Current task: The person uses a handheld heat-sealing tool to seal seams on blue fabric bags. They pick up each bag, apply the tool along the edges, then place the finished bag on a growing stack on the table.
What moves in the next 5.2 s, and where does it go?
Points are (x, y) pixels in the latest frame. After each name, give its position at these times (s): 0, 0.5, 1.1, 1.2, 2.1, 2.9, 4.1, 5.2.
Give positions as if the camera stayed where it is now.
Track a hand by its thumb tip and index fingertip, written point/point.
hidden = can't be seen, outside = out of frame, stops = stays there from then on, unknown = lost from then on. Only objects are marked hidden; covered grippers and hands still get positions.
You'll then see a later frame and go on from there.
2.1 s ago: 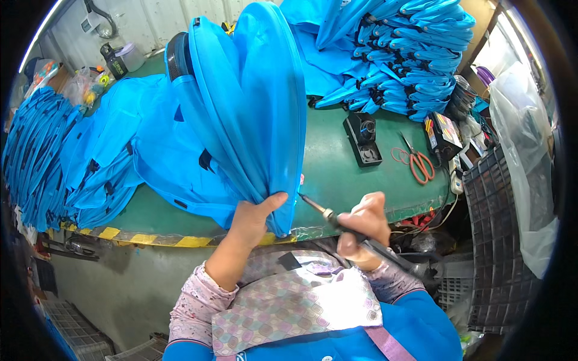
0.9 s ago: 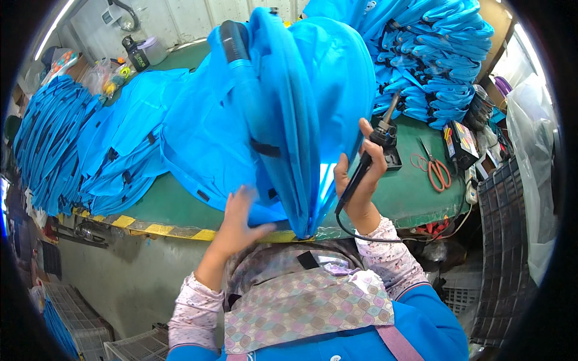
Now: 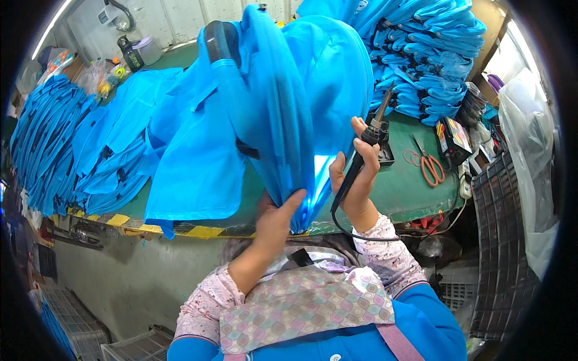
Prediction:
black soldering iron: (365, 149) (369, 211) (336, 212) (365, 199) (472, 138) (344, 120) (357, 155) (339, 204)
blue fabric canopy: (275, 122) (276, 122) (273, 120) (273, 119) (247, 120) (274, 104) (289, 110) (301, 104)
left hand: (302, 191)/(296, 182) (292, 188)/(281, 175) (291, 191)/(281, 180) (288, 192)/(279, 178) (160, 21)/outside (276, 183)/(278, 174) (275, 184)/(267, 177) (287, 186)/(274, 182)
right hand: (342, 151)/(358, 139) (349, 208)/(355, 190) (309, 206)/(310, 195) (336, 195)/(339, 180) (451, 159)/(474, 127) (310, 126)/(335, 106) (321, 163)/(343, 145) (313, 201)/(315, 189)

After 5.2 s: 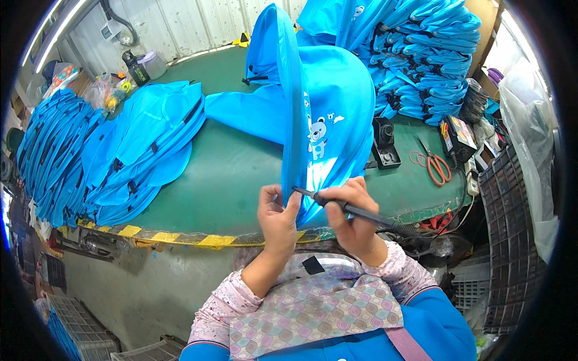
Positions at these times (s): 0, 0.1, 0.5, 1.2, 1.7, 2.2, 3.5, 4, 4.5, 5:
black soldering iron: (348, 208) (373, 198) (393, 128) (382, 125) (359, 149) (313, 161) (232, 170) (185, 148) (208, 163) (194, 125)
blue fabric canopy: (307, 113) (307, 111) (291, 102) (244, 26) (251, 58) stops
blue fabric canopy: (147, 131) (147, 131) (147, 131) (147, 131) (147, 131) (147, 131) (135, 134) (120, 133) (111, 113) (153, 136)
left hand: (297, 194)/(284, 190) (296, 193)/(284, 186) (306, 195)/(252, 161) (231, 57)/(236, 34) (259, 104)/(259, 80) (243, 294)/(233, 292) (144, 173)/(130, 164) (142, 173)/(143, 166) (104, 150)/(124, 164) (167, 192)/(169, 184)
right hand: (323, 206)/(324, 194) (358, 200)/(355, 182) (378, 114)/(403, 103) (361, 144)/(379, 119) (335, 168)/(351, 138) (295, 191)/(304, 153) (216, 193)/(219, 160) (174, 171)/(169, 137) (198, 180)/(196, 149) (176, 136)/(189, 108)

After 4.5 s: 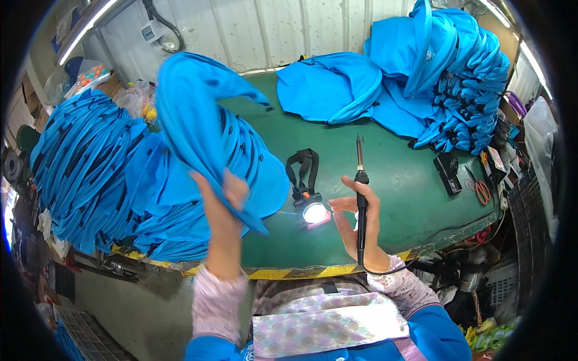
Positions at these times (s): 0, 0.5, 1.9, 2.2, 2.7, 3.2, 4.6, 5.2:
black soldering iron: (361, 197) (351, 160) (361, 250) (343, 196) (362, 189) (389, 197) (401, 175) (460, 166)
blue fabric canopy: (197, 126) (259, 162) (269, 163) (271, 169) (273, 172) (293, 168) (298, 164) (269, 165)
left hand: (192, 173)/(223, 193) (280, 226)/(271, 216) (312, 231)/(306, 213) (269, 233)/(267, 217) (232, 235)/(253, 216) (310, 239)/(304, 228) (275, 197)/(239, 152) (129, 33)/(152, 9)
right hand: (336, 213)/(356, 184) (319, 167)/(347, 140) (341, 250)/(349, 238) (322, 203)/(335, 187) (344, 198)/(354, 182) (369, 201)/(383, 185) (378, 182)/(399, 162) (397, 167)/(466, 153)

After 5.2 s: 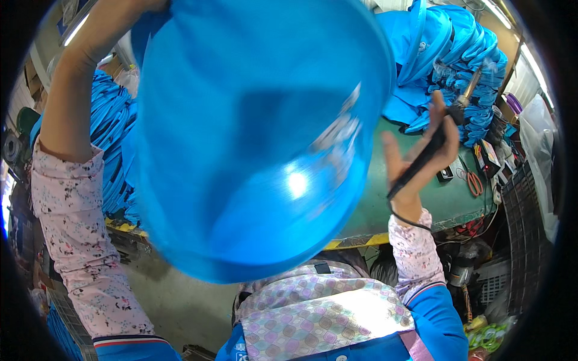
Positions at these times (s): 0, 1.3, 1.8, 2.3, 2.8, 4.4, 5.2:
black soldering iron: (443, 131) (332, 250) (348, 232) (332, 248) (324, 243) (408, 154) (375, 168)
blue fabric canopy: (262, 135) (305, 135) (304, 134) (329, 136) (336, 139) (305, 77) (305, 77)
blue fabric canopy: hidden (181, 133) (181, 133) (181, 133) (181, 133) (181, 133) (180, 106)
left hand: (146, 5)/outside (302, 197)/(298, 191) (302, 200)/(297, 190) (297, 203)/(292, 197) (304, 204)/(297, 201) (287, 142)/(290, 123) (134, 83)/(127, 78)
right hand: (380, 131)/(448, 118) (318, 239)/(318, 231) (326, 228)/(331, 217) (307, 244)/(315, 227) (302, 231)/(310, 216) (393, 164)/(411, 144) (356, 179)/(373, 153)

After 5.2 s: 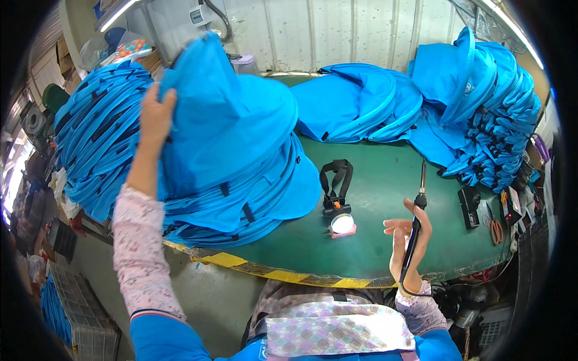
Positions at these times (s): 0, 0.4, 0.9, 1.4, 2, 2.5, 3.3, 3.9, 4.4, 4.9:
black soldering iron: (417, 219) (423, 171) (421, 174) (399, 295) (378, 294) (370, 240) (395, 247) (366, 303) (362, 304) (417, 259)
blue fabric canopy: (221, 122) (275, 162) (315, 185) (323, 178) (318, 174) (329, 180) (333, 183) (333, 180) (333, 178) (336, 185)
left hand: (174, 90)/(165, 83) (161, 146)/(160, 144) (318, 265)/(315, 254) (347, 255)/(345, 240) (344, 251)/(342, 234) (332, 260)/(327, 244) (337, 252)/(331, 240) (334, 251)/(326, 236) (331, 252)/(323, 236) (324, 254)/(318, 237)
right hand: (397, 228)/(419, 205) (364, 188)/(435, 149) (392, 179)/(427, 160) (382, 286)/(392, 276) (364, 284)/(371, 277) (345, 252)/(353, 238) (372, 251)/(380, 244) (351, 285)/(353, 280) (351, 290)/(350, 287) (397, 254)/(405, 244)

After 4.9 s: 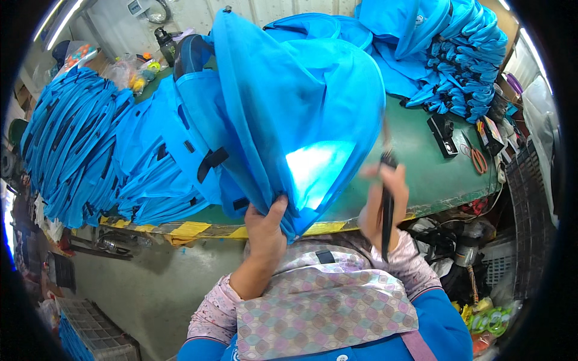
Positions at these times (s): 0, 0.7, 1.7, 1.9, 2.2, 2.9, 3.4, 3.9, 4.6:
black soldering iron: (388, 185) (386, 152) (343, 147) (375, 186) (347, 256) (349, 234) (352, 155) (347, 235) (322, 240)
blue fabric canopy: (280, 122) (266, 129) (255, 110) (266, 115) (266, 116) (266, 111) (267, 111) (302, 112) (301, 111)
left hand: (282, 198)/(274, 182) (200, 58)/(198, 26) (281, 197)/(275, 181) (287, 195)/(281, 176) (291, 192)/(284, 176) (291, 194)/(281, 175) (280, 209)/(272, 198) (282, 183)/(274, 181) (285, 185)/(276, 185)
right hand: (363, 182)/(369, 169) (348, 152)/(385, 133) (305, 153)/(331, 134) (341, 190)/(357, 182) (328, 248)/(326, 236) (323, 226)/(324, 214) (309, 164)/(335, 142) (323, 224)/(323, 211) (303, 228)/(299, 216)

